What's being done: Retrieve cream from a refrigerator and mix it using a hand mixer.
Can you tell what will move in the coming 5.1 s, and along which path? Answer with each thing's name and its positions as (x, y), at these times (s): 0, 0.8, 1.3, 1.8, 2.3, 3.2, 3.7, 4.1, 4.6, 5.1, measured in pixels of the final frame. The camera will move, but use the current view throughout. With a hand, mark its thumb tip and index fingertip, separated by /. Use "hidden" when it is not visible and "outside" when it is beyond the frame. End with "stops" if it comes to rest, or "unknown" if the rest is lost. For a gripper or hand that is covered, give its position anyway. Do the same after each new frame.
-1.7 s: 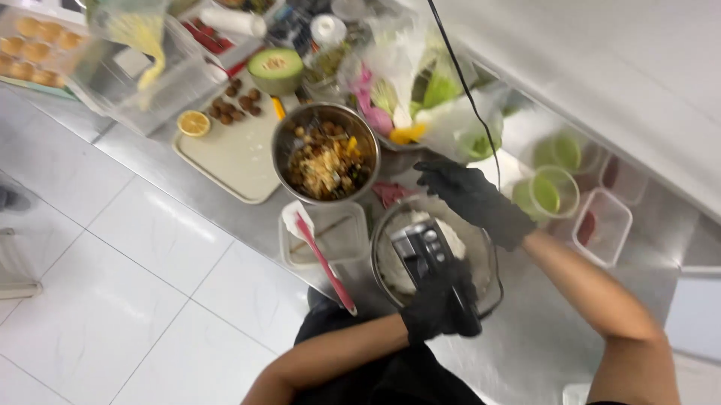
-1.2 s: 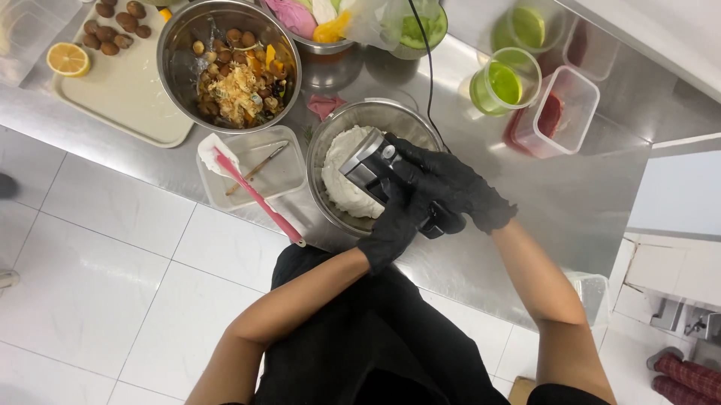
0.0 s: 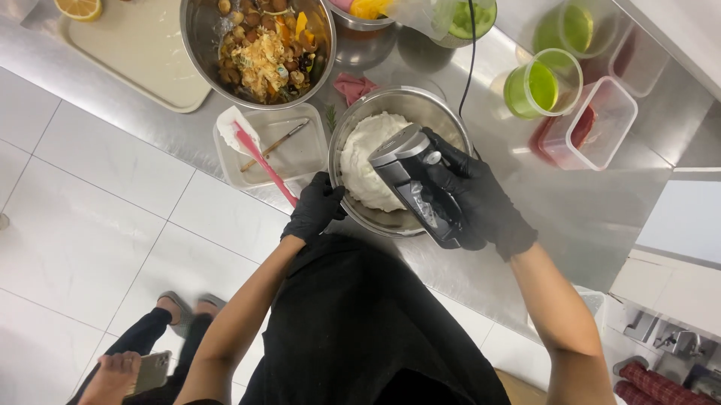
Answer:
silver and black hand mixer: (419, 186) (401, 178) (410, 202) (416, 185) (441, 195) (441, 243) (426, 238) (415, 205) (430, 199) (440, 195)
steel bowl of white cream: (400, 161) (401, 162) (402, 158) (403, 157) (404, 185) (400, 188) stops
left hand: (344, 188)/(340, 184) (346, 188)/(342, 180) (344, 183)/(341, 177) (344, 181)/(330, 161) (341, 182)/(338, 158) (335, 174)/(336, 147) (333, 167)/(336, 143) (334, 163)/(337, 138) (338, 166)/(343, 140) (338, 164)/(343, 139)
right hand: (430, 171)/(421, 139) (397, 179)/(411, 128) (405, 202)/(414, 156) (417, 170)/(434, 133) (446, 188)/(467, 148) (440, 261)/(437, 211) (428, 248)/(427, 193) (432, 201)/(437, 163) (441, 197)/(458, 147) (452, 199)/(469, 150)

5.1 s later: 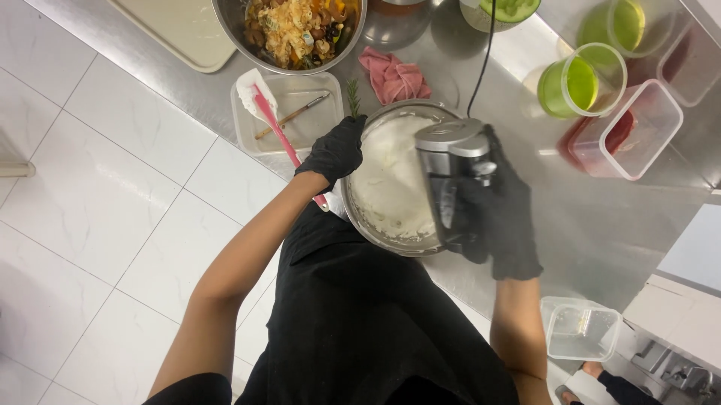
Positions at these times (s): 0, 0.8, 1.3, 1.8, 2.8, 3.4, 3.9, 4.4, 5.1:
silver and black hand mixer: (456, 180) (439, 248) (412, 246) (424, 231) (456, 193) (444, 200) (454, 192) (472, 196) (439, 218)
steel bowl of white cream: (412, 177) (414, 176) (420, 170) (420, 171) (416, 164) (417, 166) (418, 161) stops
left hand: (354, 143)/(363, 117) (355, 155)/(359, 126) (357, 195)/(358, 158) (357, 204)/(347, 151) (352, 202)/(354, 165) (353, 200)/(354, 163) (352, 200)/(357, 162) (358, 200)/(356, 154) (353, 195)/(351, 145)
right hand: (470, 185)/(494, 136) (435, 281)/(441, 216) (425, 285)/(438, 229) (427, 269)/(457, 216) (449, 231)/(495, 188) (444, 236)/(482, 192) (455, 227)/(489, 187) (469, 220)/(507, 186) (448, 247)/(473, 208)

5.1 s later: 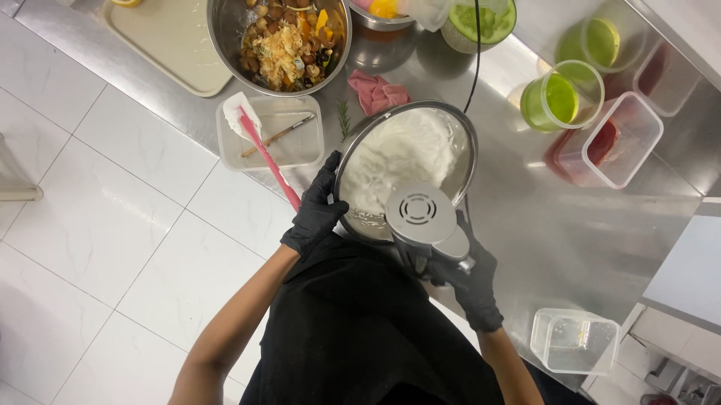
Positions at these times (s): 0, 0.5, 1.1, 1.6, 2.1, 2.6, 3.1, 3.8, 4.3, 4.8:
silver and black hand mixer: (426, 228) (437, 228) (441, 237) (428, 233) (422, 221) (441, 204) (457, 201) (431, 212) (454, 200) (471, 208)
left hand: (343, 208)/(339, 160) (343, 206)/(337, 156) (342, 204)/(332, 152) (345, 204)/(339, 157) (351, 207)/(345, 164) (353, 211)/(347, 166) (356, 212)/(343, 163) (357, 210)/(356, 170) (354, 213)/(354, 172) (355, 217)/(345, 166)
right hand: (435, 256)/(459, 217) (446, 251)/(476, 212) (448, 253)/(473, 222) (435, 257)/(461, 220) (426, 258)/(461, 211) (433, 243)/(475, 206) (446, 234)/(488, 203) (435, 246)/(469, 207) (452, 235)/(482, 201) (476, 227)/(508, 200)

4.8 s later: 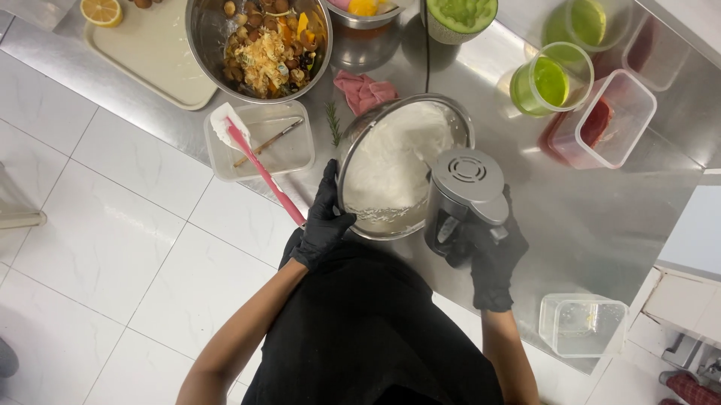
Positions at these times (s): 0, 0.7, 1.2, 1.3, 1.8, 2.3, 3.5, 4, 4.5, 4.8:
silver and black hand mixer: (464, 200) (434, 193) (455, 194) (437, 199) (443, 201) (462, 196) (452, 192) (461, 206) (463, 223) (413, 217)
left hand: (351, 218)/(336, 167) (350, 212)/(342, 166) (348, 213)/(342, 167) (348, 211)/(347, 171) (345, 210)/(337, 169) (351, 213)/(345, 170) (349, 216)/(329, 164) (345, 220)/(328, 169) (345, 217)/(332, 165) (354, 208)/(353, 184)
right hand: (470, 219)/(501, 189) (435, 236)/(468, 194) (462, 224)/(483, 190) (449, 234)/(464, 203) (454, 224)/(476, 191) (465, 217)/(494, 185) (451, 220)/(485, 188) (468, 227)/(496, 196) (468, 232)/(492, 205) (422, 253)/(451, 210)

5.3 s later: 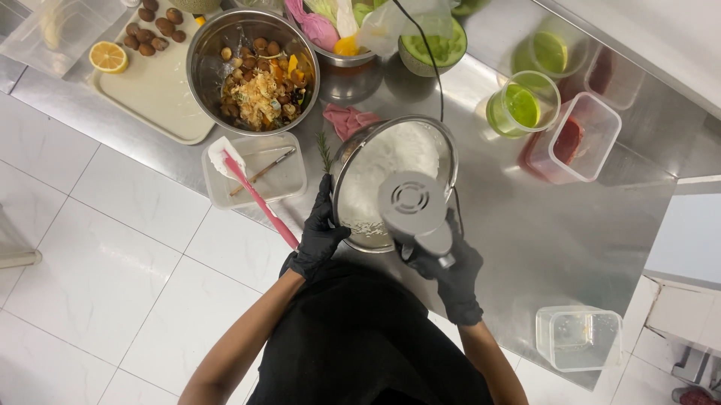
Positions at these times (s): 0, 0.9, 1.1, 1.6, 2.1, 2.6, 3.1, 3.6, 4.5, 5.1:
silver and black hand mixer: (416, 215) (448, 239) (435, 219) (442, 212) (454, 215) (449, 235) (421, 252) (394, 254) (457, 220) (445, 213)
left hand: (349, 230)/(346, 206) (338, 234)/(334, 195) (342, 227)/(339, 206) (342, 230)/(339, 191) (341, 229)/(339, 198) (337, 234)/(326, 188) (336, 227)/(332, 184) (341, 227)/(336, 215) (351, 235)/(340, 192) (348, 235)/(345, 203)
right hand: (422, 255)/(450, 214) (465, 238)/(460, 239) (474, 219)/(462, 217) (489, 209)/(470, 209) (497, 207)/(484, 209) (464, 235)/(471, 217) (430, 280)/(448, 236) (403, 290)/(421, 242) (459, 236)/(489, 204) (450, 234)/(476, 199)

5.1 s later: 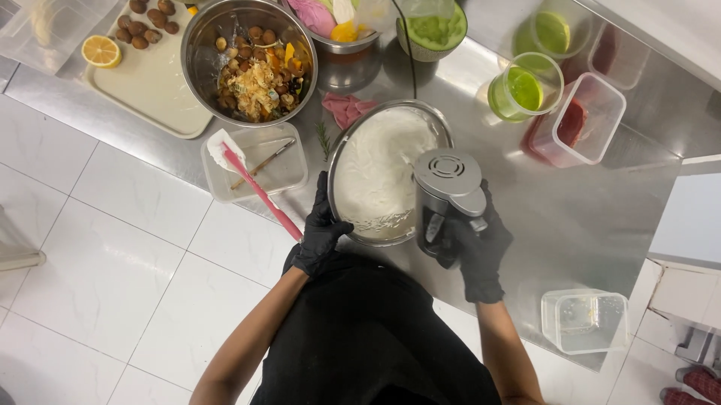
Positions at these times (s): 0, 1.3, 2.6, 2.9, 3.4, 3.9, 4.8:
silver and black hand mixer: (447, 200) (428, 225) (443, 231) (412, 192) (430, 190) (464, 209) (417, 236)
right hand: (453, 222)/(478, 186) (451, 231)/(452, 210) (449, 241)/(469, 207) (420, 233)/(448, 189) (426, 224)/(459, 187) (466, 233)/(496, 201) (430, 263)/(448, 220)

